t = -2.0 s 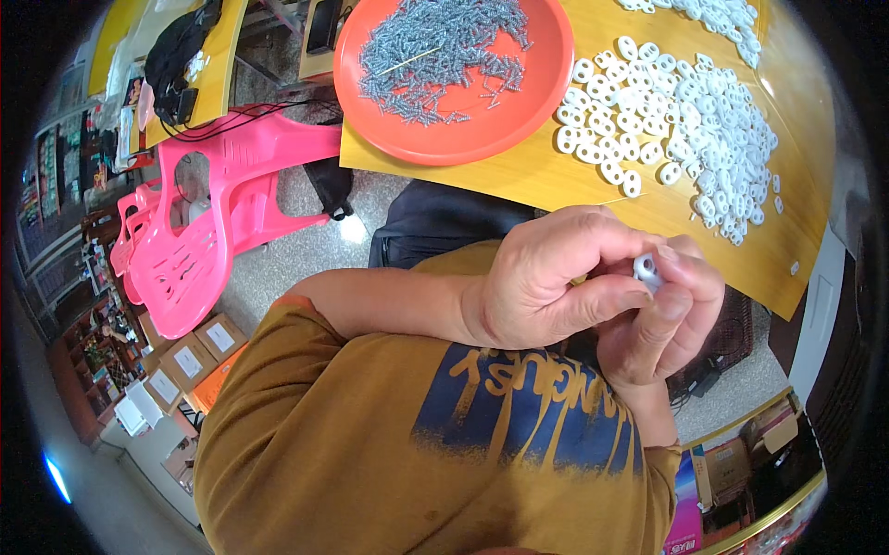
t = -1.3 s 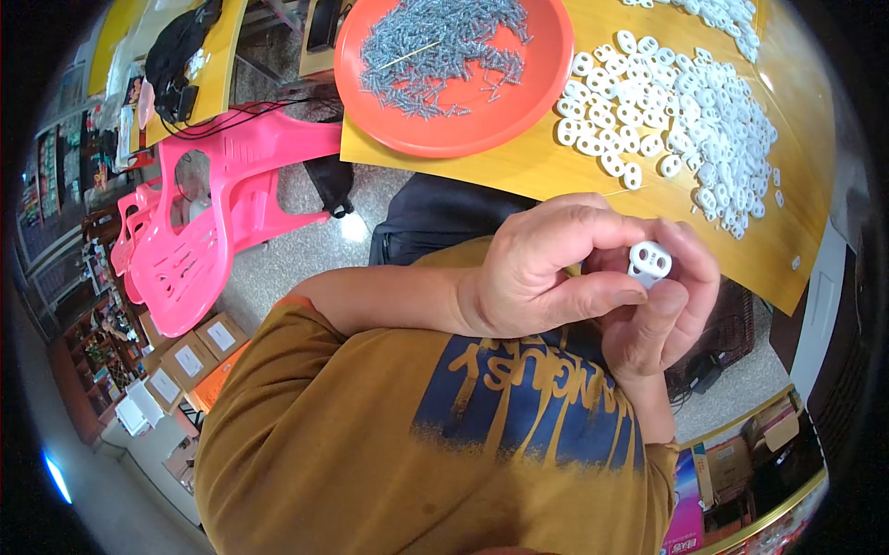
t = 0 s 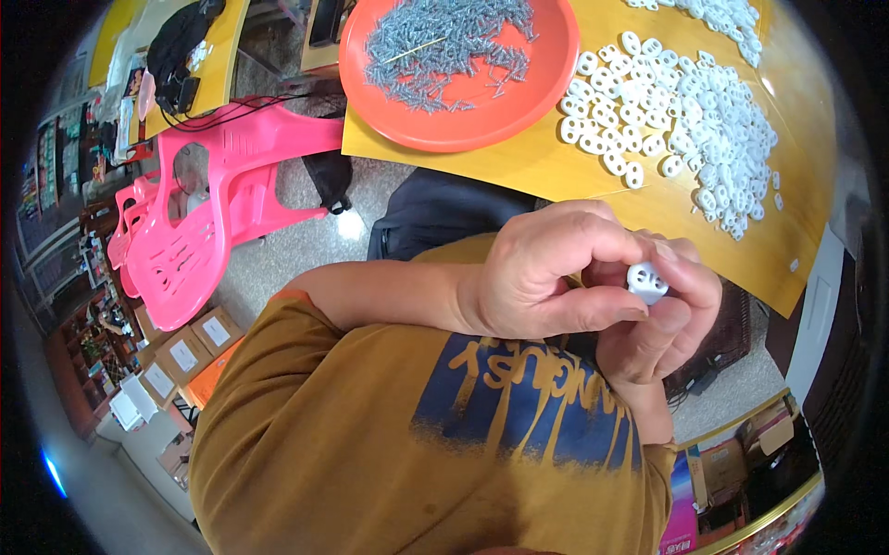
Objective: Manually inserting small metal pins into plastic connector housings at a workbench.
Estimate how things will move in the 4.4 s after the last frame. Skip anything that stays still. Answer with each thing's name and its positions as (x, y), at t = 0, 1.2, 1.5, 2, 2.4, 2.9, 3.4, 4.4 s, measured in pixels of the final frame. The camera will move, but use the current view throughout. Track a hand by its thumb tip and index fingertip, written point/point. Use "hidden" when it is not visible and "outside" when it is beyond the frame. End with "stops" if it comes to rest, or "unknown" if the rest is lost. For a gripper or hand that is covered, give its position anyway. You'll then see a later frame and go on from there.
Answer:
right hand: (672, 324)/(659, 255) (678, 295)/(682, 270) (657, 276)/(673, 258) (664, 271)/(685, 258) (666, 269)/(685, 256) (665, 265)/(681, 252) (668, 268)/(680, 256) (657, 292)/(669, 257)

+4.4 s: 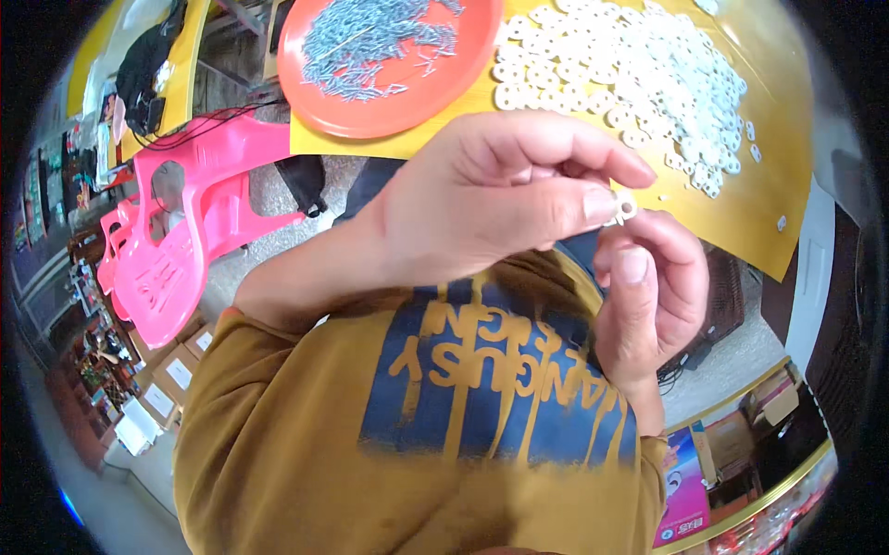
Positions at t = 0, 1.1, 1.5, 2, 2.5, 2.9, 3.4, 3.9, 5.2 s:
small white two-hole plastic insert: (622, 208) (434, 180) (440, 181) (439, 180) (437, 175) (390, 168) (337, 89) hidden (402, 138)
small metal spring: hidden hidden hidden hidden hidden (397, 66) (372, 74) (364, 79) (423, 136)
left hand: (606, 200)/(639, 181) (423, 189)/(438, 175) (428, 190)/(441, 178) (429, 189)/(443, 176) (427, 185)/(438, 172) (379, 181)/(395, 155) (341, 99)/(349, 77) (349, 96)/(350, 91) (387, 141)/(396, 115)
right hand: (618, 257)/(628, 216) (446, 65)/(452, 58) (450, 64)/(456, 58) (421, 61)/(416, 53) (401, 58)/(405, 48) (409, 65)/(417, 59) (384, 67)/(387, 61) (379, 75)/(386, 61) (443, 122)/(444, 124)

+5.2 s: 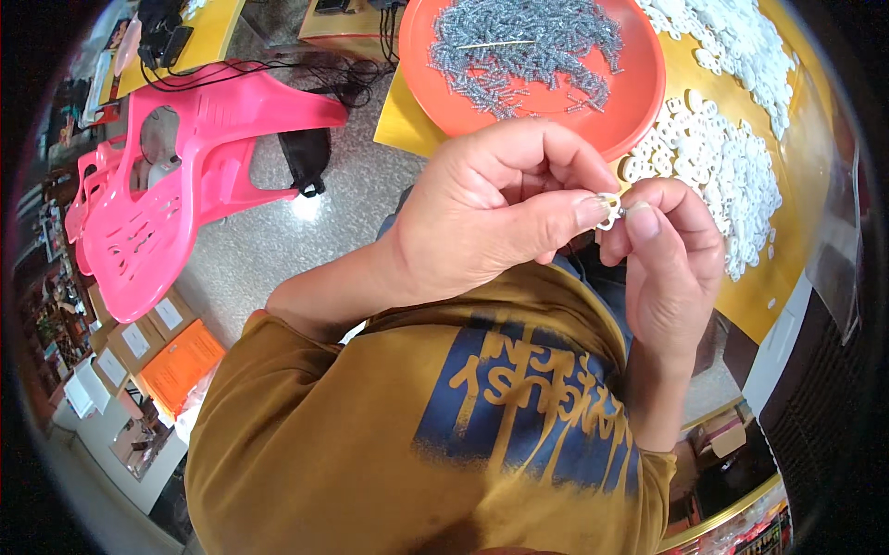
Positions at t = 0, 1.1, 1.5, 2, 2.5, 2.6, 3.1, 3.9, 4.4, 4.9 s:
small white two-hole plastic insert: (608, 210) (602, 205) (603, 221) (609, 221) (606, 245) (605, 246) (607, 246) (665, 289) stops
small metal spring: (621, 212) (613, 207) (611, 223) (625, 225) (620, 249) (619, 250) (621, 251) (679, 296) (679, 295) (674, 289)
white oval plastic housing: hidden hidden hidden (678, 222) (678, 222) (676, 218) (679, 229) (701, 302) stops
left hand: (592, 205)/(603, 180) (587, 203)/(592, 182) (587, 221)/(593, 200) (593, 219)/(602, 202) (594, 242)/(599, 228) (592, 244)/(598, 229) (595, 242)/(602, 229) (659, 276)/(665, 261) stops
right hand: (639, 207)/(629, 203) (629, 211)/(615, 209) (615, 231)/(615, 227) (657, 258)/(660, 245) (678, 232)/(689, 222) (676, 229)/(685, 219) (673, 234)/(683, 222) (703, 307)/(694, 259) (697, 308)/(698, 271) (688, 307)/(697, 261)

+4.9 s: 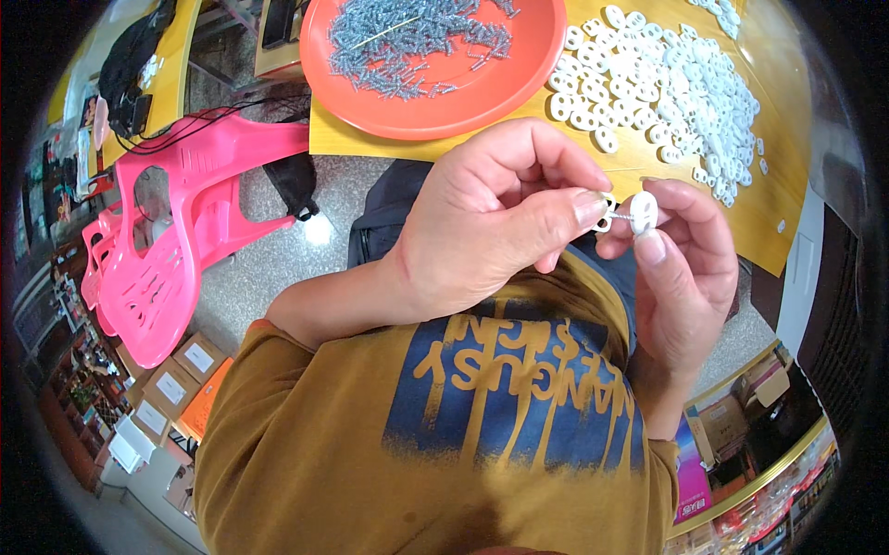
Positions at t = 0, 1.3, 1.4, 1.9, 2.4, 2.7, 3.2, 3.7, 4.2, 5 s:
small white two-hole plastic insert: (603, 212) (617, 217) (617, 215) (621, 217) (622, 233) (623, 234) (618, 232) (618, 238) (621, 239) (629, 257)
white oval plastic housing: (643, 214) (639, 215) (640, 214) (641, 212) (639, 223) (637, 224) (629, 224) (626, 230) (629, 234) (644, 252)
left hand: (590, 198)/(593, 184) (586, 225)/(602, 189) (586, 225)/(603, 189) (587, 224)/(602, 184) (599, 241)/(622, 178) (599, 254)/(626, 182) (596, 248)/(613, 180) (591, 251)/(614, 190) (603, 254)/(612, 204) (609, 270)/(629, 213)
right hand: (649, 236)/(648, 179) (620, 241)/(649, 185) (628, 240)/(650, 183) (621, 244)/(649, 175) (618, 262)/(635, 181) (621, 261)/(634, 177) (618, 253)/(637, 176) (623, 250)/(638, 179) (628, 251)/(641, 184) (626, 276)/(642, 187)

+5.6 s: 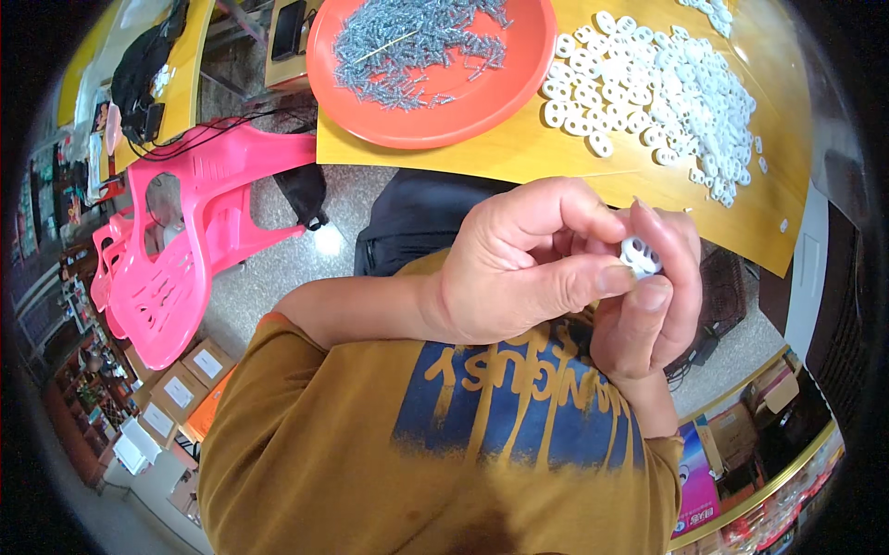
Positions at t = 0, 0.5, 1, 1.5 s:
small white two-hole plastic insert: (635, 264) (655, 267) (651, 260) (651, 252)
white oval plastic housing: (642, 254) (659, 253) (655, 247) (655, 241)
left hand: (612, 282)/(621, 239) (633, 284)/(639, 235) (633, 276)/(645, 218) (635, 280)/(652, 205)
right hand: (658, 296)/(635, 205) (684, 302)/(649, 207) (670, 297)/(658, 203) (680, 281)/(670, 215)

